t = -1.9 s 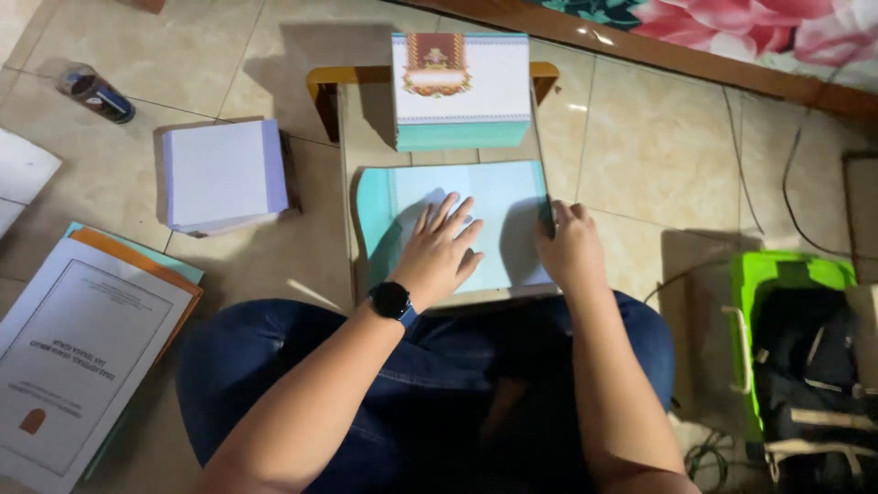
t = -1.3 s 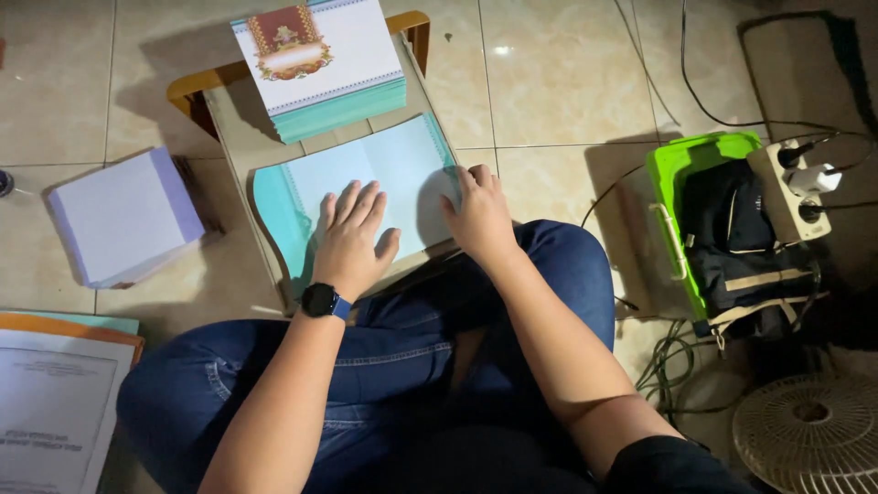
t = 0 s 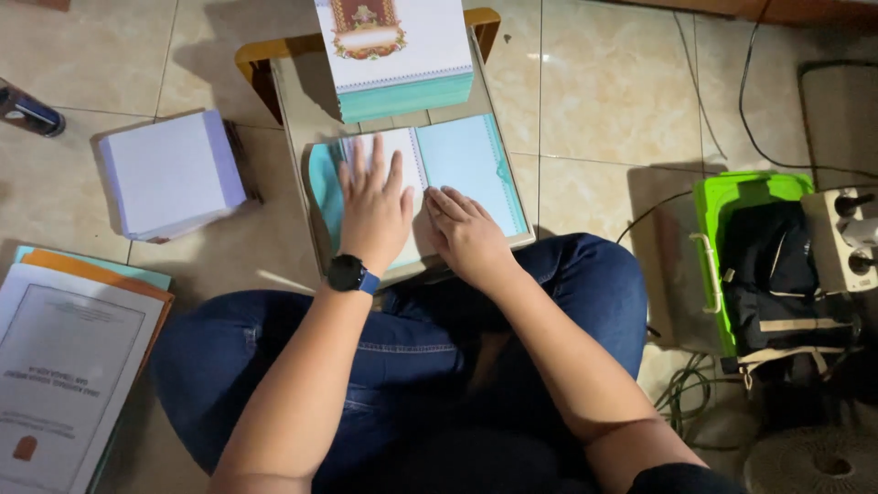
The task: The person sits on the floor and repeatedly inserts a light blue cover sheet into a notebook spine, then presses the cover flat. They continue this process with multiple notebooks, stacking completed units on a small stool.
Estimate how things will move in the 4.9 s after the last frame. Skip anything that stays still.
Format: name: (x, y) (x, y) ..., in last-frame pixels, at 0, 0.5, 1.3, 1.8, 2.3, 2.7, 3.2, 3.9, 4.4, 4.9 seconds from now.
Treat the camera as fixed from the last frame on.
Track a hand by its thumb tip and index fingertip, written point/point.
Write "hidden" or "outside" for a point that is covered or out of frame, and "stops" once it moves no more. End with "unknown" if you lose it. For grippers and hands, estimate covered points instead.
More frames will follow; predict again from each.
teal and white invitation card with ornate red emblem: (380, 200) (382, 198) (385, 201) (381, 198) (384, 184) (383, 193) (380, 184) (392, 210) (373, 183) (361, 191)
left hand: (411, 189)/(400, 156) (411, 199)/(402, 163) (403, 200)/(393, 162) (401, 202)/(390, 163) (401, 199)/(395, 160) (388, 204)/(391, 164) (395, 196)/(394, 156) (402, 246)/(432, 188) (333, 162)/(324, 154) (344, 215)/(341, 177)
right hand: (432, 230)/(426, 197) (414, 174)/(408, 133) (420, 178)/(414, 137) (429, 217)/(419, 177) (414, 221)/(426, 179) (394, 175)/(405, 136) (396, 191)/(402, 150) (491, 210)/(481, 177) (452, 205)/(453, 170) (422, 217)/(427, 194)

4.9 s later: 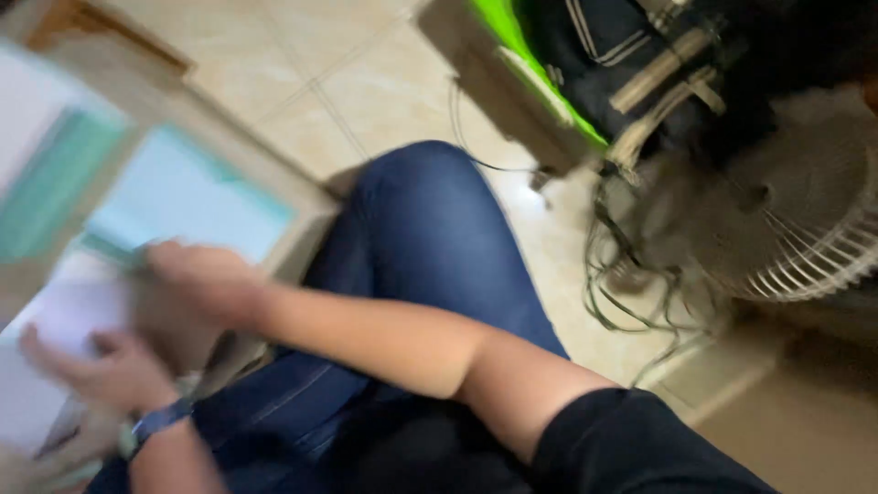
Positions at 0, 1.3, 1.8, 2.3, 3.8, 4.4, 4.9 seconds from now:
teal and white invitation card with ornate red emblem: (69, 322) hidden hidden (124, 306) (155, 298) stops

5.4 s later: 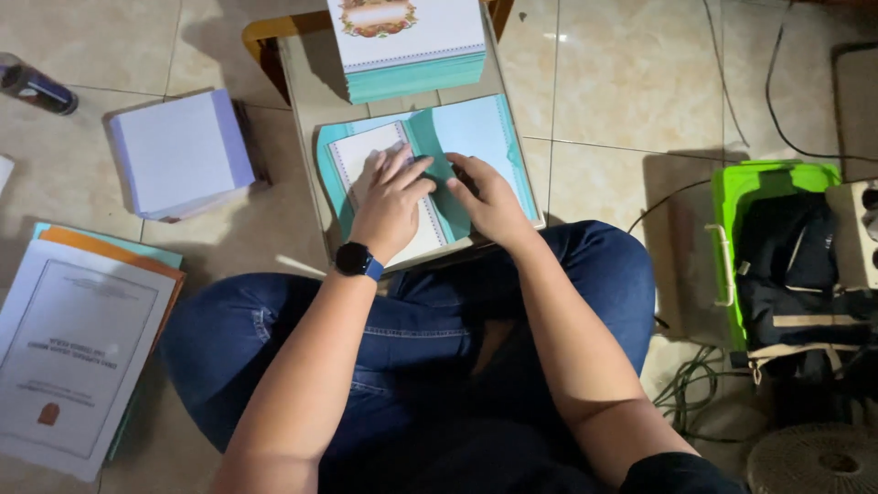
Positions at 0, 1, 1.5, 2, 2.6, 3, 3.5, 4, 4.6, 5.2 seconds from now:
teal and white invitation card with ornate red emblem: (395, 189) (382, 195) (391, 196) (408, 194) (428, 203) (446, 211) (429, 214) (437, 165) (426, 30) (409, 0)
left hand: (413, 195)/(430, 190) (402, 184)/(395, 151) (408, 184)/(398, 148) (413, 184)/(405, 145) (434, 256)/(427, 181) (405, 241)/(430, 198) (382, 244)/(409, 202) (349, 234)/(346, 233) (374, 82)/(321, 32) (398, 79)/(376, 38)
right hand: (447, 188)/(445, 158) (414, 159)/(399, 121) (422, 183)/(413, 142) (442, 203)/(431, 159) (411, 194)/(422, 152) (439, 179)/(442, 167) (434, 176)/(436, 165) (436, 166)/(470, 114) (519, 54)/(515, 44) (474, 35)/outside

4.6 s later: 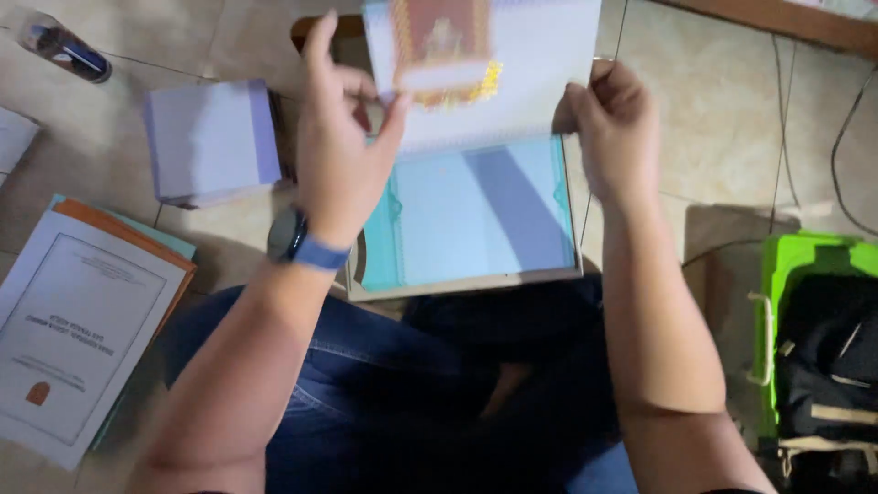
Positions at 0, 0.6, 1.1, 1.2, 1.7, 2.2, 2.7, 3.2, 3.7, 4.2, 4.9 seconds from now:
teal and white invitation card with ornate red emblem: (480, 69) (457, 16) (458, 21) (459, 24) (460, 43) stops
teal and white invitation card with ornate red emblem: (466, 217) (466, 217) (466, 217) (466, 217) (466, 217) (461, 208) (463, 205) (446, 200) (440, 205) (445, 197) (429, 208)
left hand: (405, 107)/(352, 46) (429, 95)/(411, 47) (433, 90)/(406, 51) (434, 88)/(406, 48) (469, 238)/(477, 216) (481, 252)/(481, 208) (476, 250)/(466, 222) (431, 180)/(433, 209) (437, 193)/(436, 169) (442, 223)/(486, 177) (451, 210)/(462, 179)
right hand: (573, 93)/(570, 82) (521, 59)/(548, 22) (514, 95)/(529, 56) (514, 96)/(530, 56) (557, 218)/(570, 198) (546, 232)/(569, 202) (569, 230)/(534, 201) (470, 246)/(471, 217) (497, 240)/(496, 199) (444, 315)/(445, 264) (485, 255)/(469, 214)

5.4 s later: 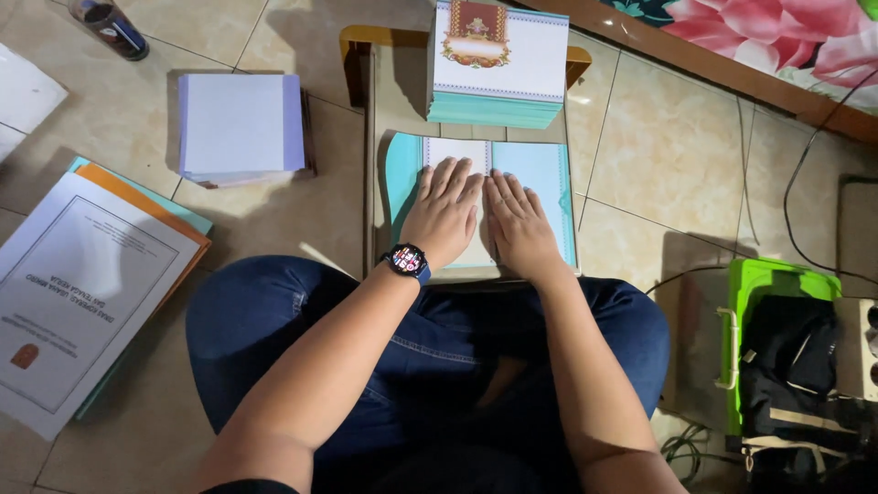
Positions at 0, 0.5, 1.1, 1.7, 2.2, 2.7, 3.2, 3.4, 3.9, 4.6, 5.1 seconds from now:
left hand: (473, 206)/(479, 176) (471, 204)/(477, 171) (472, 204)/(476, 171) (472, 204)/(474, 170) (467, 202)/(471, 168) (465, 205)/(474, 172) (470, 205)/(477, 170) (470, 204)/(480, 171) (471, 210)/(508, 204) (482, 201)/(500, 198) (483, 205)/(493, 218)
right hand: (491, 221)/(487, 180) (484, 187)/(484, 147) (483, 187)/(486, 148) (483, 178)/(485, 141) (477, 255)/(490, 209) (491, 262)/(524, 219) (512, 244)/(503, 232) (530, 237)/(499, 234) (540, 240)/(530, 225) (519, 245)/(504, 254) (524, 238)/(498, 246)

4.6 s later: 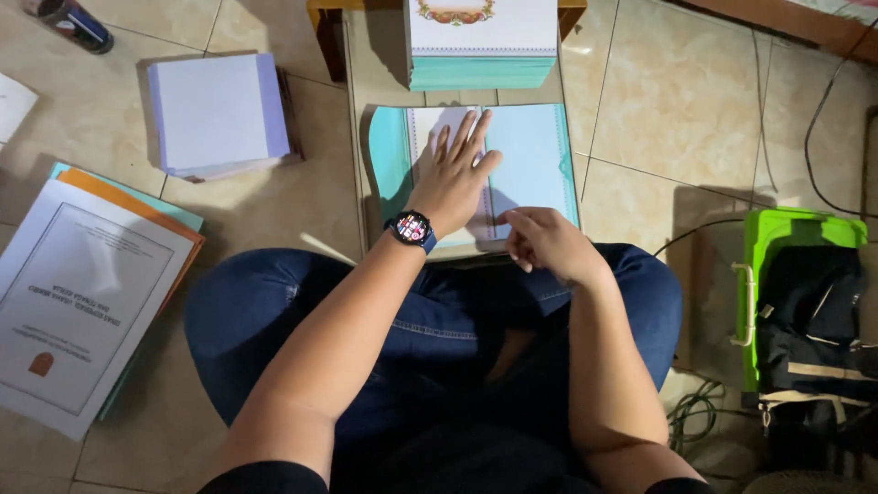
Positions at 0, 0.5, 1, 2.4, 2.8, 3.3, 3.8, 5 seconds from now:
teal and white invitation card with ornate red emblem: (442, 176) (440, 174) (439, 174) (467, 154) (453, 164) (442, 169) stops
left hand: (474, 168)/(493, 163) (475, 173)/(487, 186) (466, 172)/(487, 188) (442, 156)/(453, 114) (474, 170)/(475, 144) (473, 170)/(463, 129) (465, 182)/(468, 134) (459, 167)/(456, 127)
right hand: (515, 212)/(501, 223) (520, 205)/(494, 215) (520, 203)/(496, 213) (519, 197)/(532, 152) (500, 202)/(500, 170) (489, 198)/(480, 162) (487, 206)/(486, 175) (486, 193)/(478, 150)

